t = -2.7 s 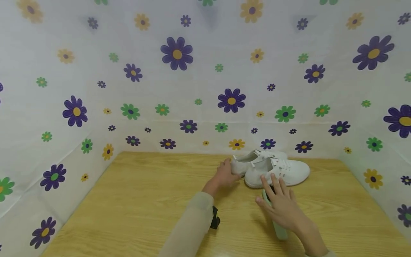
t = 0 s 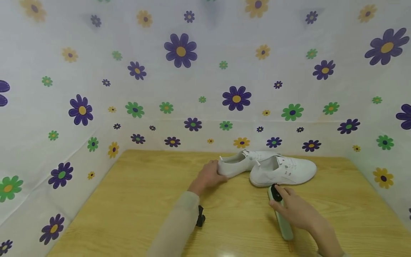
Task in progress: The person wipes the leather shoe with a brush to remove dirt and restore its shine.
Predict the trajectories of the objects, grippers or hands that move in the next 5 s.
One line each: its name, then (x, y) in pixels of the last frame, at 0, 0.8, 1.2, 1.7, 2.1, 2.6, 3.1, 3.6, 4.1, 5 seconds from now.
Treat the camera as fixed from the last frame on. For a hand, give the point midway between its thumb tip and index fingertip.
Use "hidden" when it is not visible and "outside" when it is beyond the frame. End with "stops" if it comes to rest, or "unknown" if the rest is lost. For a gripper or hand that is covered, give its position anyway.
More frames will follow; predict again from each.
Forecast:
white leather shoe: (247, 161) (222, 171) (213, 179) (208, 183) (211, 189) (221, 190) (221, 194) (228, 194) stops
left hand: (216, 169) (192, 181) (182, 189) (174, 193) (177, 193) (187, 194) (187, 195) (192, 193) (192, 195) (193, 196)

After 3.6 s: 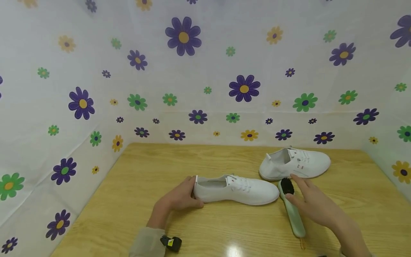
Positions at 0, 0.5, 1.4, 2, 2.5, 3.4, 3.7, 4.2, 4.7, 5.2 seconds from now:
pale green shoe brush: (292, 209) (292, 209) (292, 209) (292, 209) (292, 209) (292, 209) (292, 208) (291, 206) (296, 190) (263, 172)
right hand: (275, 180) (275, 183) (276, 183) (278, 182) (279, 184) (281, 197) (279, 203) (277, 201) (286, 194) (253, 169)

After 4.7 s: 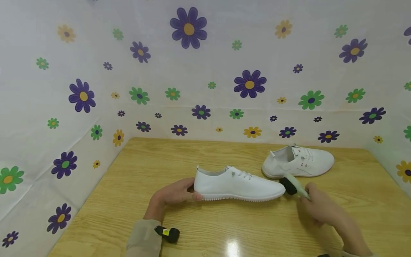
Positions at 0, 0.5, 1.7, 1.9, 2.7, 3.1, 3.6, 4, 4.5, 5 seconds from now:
pale green shoe brush: (300, 189) (268, 171) (223, 194) (228, 192) (217, 195) (218, 193) (218, 192) (224, 193) stops
right hand: (289, 193) (257, 167) (214, 189) (218, 187) (210, 191) (212, 189) (211, 189) (215, 189) stops

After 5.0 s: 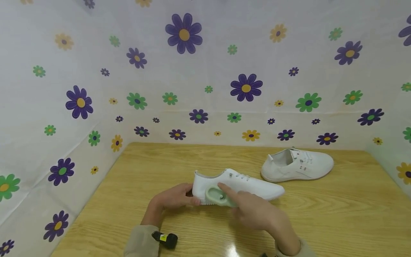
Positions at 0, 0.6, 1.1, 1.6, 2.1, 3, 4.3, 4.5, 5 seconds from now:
pale green shoe brush: (224, 199) (218, 201) (220, 202) (215, 201) (216, 200) (219, 199) (225, 196) (221, 200) (220, 204)

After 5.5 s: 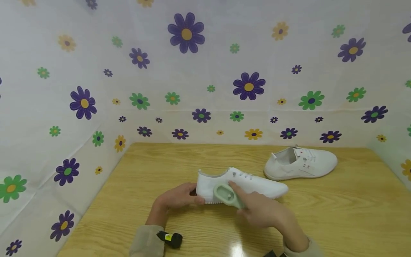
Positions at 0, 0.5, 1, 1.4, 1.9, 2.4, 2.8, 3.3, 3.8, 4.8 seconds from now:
pale green shoe brush: (233, 198) (233, 198) (231, 198) (229, 197) (228, 197) (226, 197) (230, 193) (233, 192) (232, 194) (237, 190)

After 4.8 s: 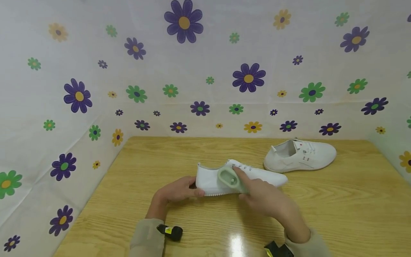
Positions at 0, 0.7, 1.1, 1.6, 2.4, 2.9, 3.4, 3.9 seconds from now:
white leather shoe: (248, 173) (244, 174) (245, 172) (237, 173) (229, 172) (228, 177) stops
pale green shoe brush: (236, 183) (235, 187) (240, 188) (245, 191) (251, 185) (256, 182) stops
right hand: (227, 179) (226, 182) (231, 182) (236, 185) (242, 180) (247, 177) stops

